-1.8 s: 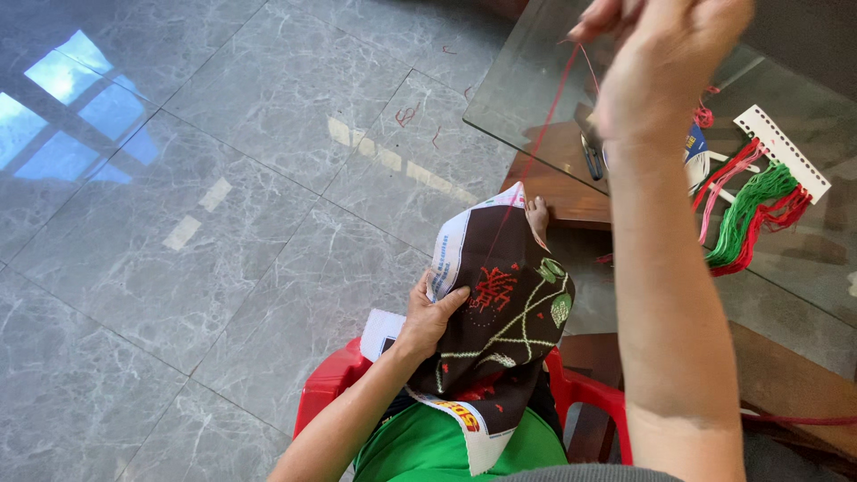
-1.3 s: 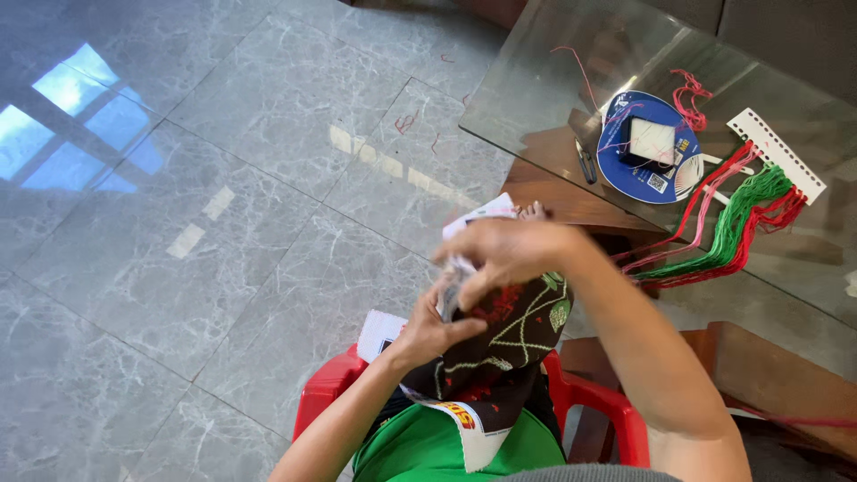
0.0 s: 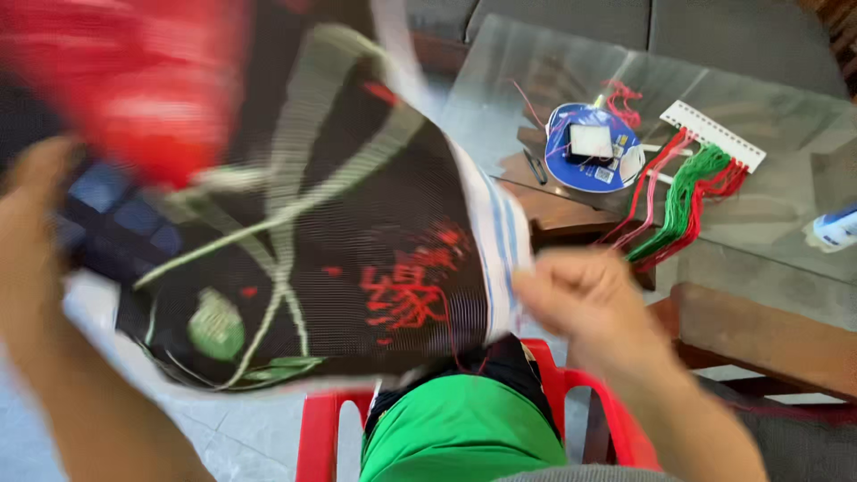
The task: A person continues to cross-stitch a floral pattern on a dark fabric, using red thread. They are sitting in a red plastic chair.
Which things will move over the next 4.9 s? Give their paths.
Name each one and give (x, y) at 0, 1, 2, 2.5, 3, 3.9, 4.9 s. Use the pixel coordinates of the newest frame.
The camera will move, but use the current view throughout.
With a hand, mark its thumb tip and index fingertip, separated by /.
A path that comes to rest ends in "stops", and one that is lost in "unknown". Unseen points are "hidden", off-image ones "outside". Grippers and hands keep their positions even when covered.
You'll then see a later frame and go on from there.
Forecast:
dark cross-stitch fabric with rose pattern: (288, 214) (460, 278) (452, 283) (448, 285) (445, 290) stops
needle with red thread: (462, 351) (463, 327) (463, 327) (463, 327) (463, 327) (463, 327) (508, 286)
left hand: (59, 173)/(79, 144) (462, 316)/(440, 270) (409, 391)/(394, 393) (405, 386)/(402, 365) (454, 367)/(456, 355) (458, 356)/(468, 343) (473, 341)/(480, 337)
right hand: (514, 282)/(554, 320) (495, 336)/(499, 339) (511, 337)/(520, 344) (505, 348)/(514, 353) (523, 348)/(530, 354) (518, 354)/(535, 363) (547, 357)/(545, 355)

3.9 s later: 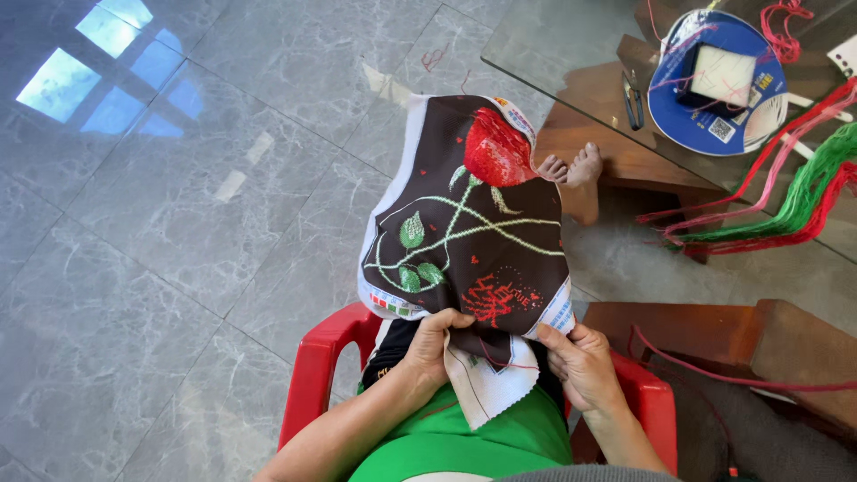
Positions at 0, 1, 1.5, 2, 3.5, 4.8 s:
needle with red thread: (498, 361) (580, 327) (532, 384) hidden (530, 290) (536, 295)
left hand: (472, 321)/(485, 306) (493, 310)/(500, 302) (467, 280)/(484, 276) (493, 298)/(497, 278) (491, 307)/(500, 296) (494, 309)/(500, 298)
right hand: (540, 330)/(557, 344) (574, 342)/(571, 336) (613, 424)/(587, 403) (623, 421)/(618, 398) (517, 317)/(514, 314) (519, 318)/(513, 318)

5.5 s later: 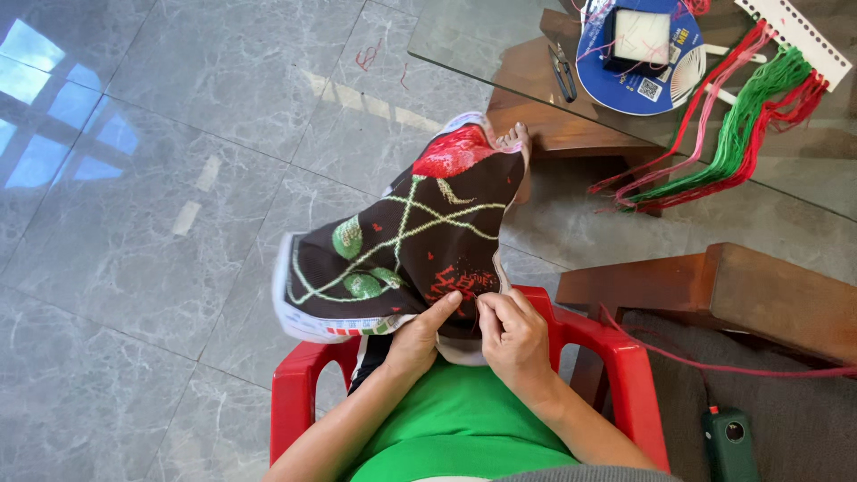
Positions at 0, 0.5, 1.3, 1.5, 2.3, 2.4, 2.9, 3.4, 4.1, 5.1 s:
dark cross-stitch fabric with rose pattern: (412, 244) (426, 242) (436, 244) (438, 246) (436, 245) (435, 245) (421, 241) stops
needle with red thread: (475, 301) (474, 300) (481, 304) (479, 306) (478, 306) (479, 303) (477, 292) (484, 279) (585, 111) (488, 293)
left hand: (460, 302)/(454, 281) (467, 294)/(467, 289) (473, 297)/(476, 295) (473, 301)/(473, 299) (471, 303)/(470, 297) (472, 301)/(471, 297) (484, 305)/(481, 285) (483, 310)/(476, 284) (469, 301)/(474, 288) (467, 300)/(473, 290)
right hand: (484, 300)/(479, 303) (482, 301)/(477, 300) (490, 305)/(487, 304) (488, 307)/(485, 305) (484, 309)/(485, 308) (485, 307)/(488, 305) (484, 293)/(483, 288) (501, 228)/(491, 241) outside/(681, 9) (495, 308)/(487, 298)

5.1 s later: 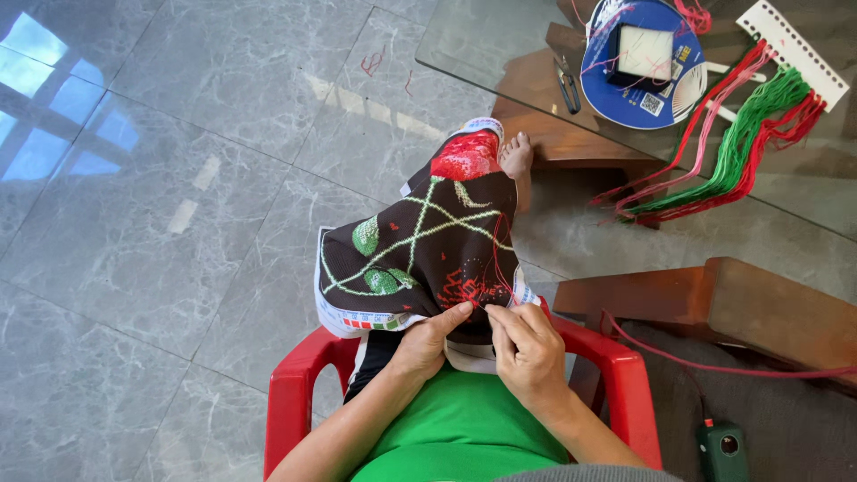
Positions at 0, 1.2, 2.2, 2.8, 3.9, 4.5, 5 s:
needle with red thread: (490, 300) (483, 303) (482, 306) (449, 309) (511, 407) (478, 314) (477, 311)
right hand: (497, 315)/(489, 304) (493, 313)/(485, 305) (486, 307)/(494, 295) (455, 310)/(452, 306) (568, 417)/(555, 420) (489, 313)/(486, 304) (487, 313)/(482, 303)

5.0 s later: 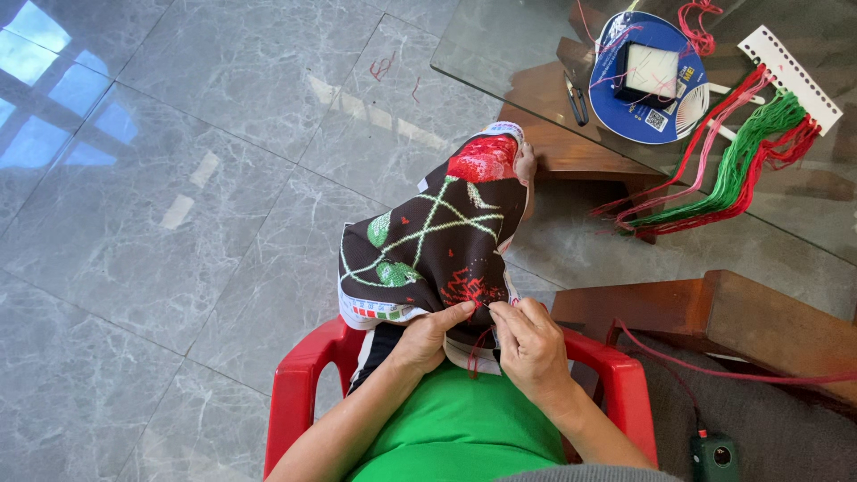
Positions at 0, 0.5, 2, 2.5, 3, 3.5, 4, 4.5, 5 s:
left hand: (471, 307)/(480, 297) (473, 307)/(479, 293) (478, 305)/(470, 283) (472, 300)/(474, 283) (473, 304)/(474, 286) stops

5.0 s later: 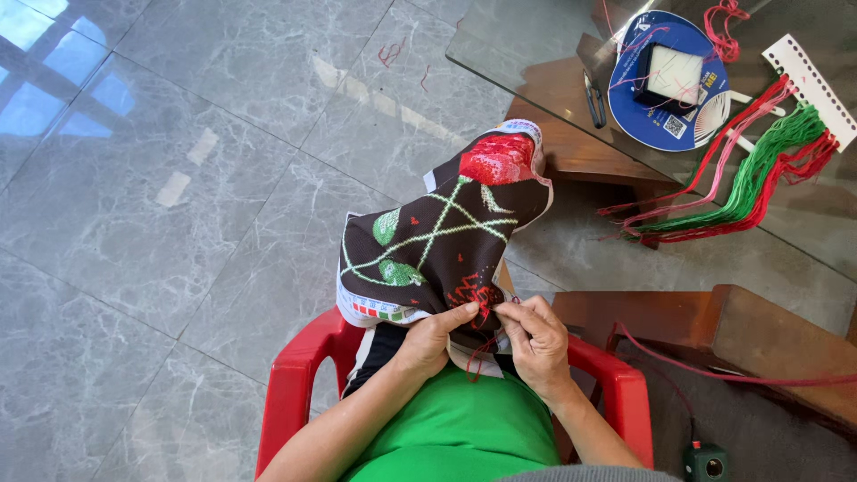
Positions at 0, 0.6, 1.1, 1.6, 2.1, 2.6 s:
needle with red thread: (491, 311) (490, 312) (490, 311) (490, 311) (481, 303) (475, 297)
left hand: (476, 308)/(482, 294) (480, 306)/(481, 292) (480, 306)/(480, 291) (484, 306)/(478, 286) (494, 313)/(491, 300) (491, 306)/(491, 290)
right hand: (501, 316)/(495, 307) (498, 311)/(492, 310) (497, 311)/(492, 310) (498, 311)/(498, 306) (487, 303)/(487, 305) (475, 280)/(472, 272)

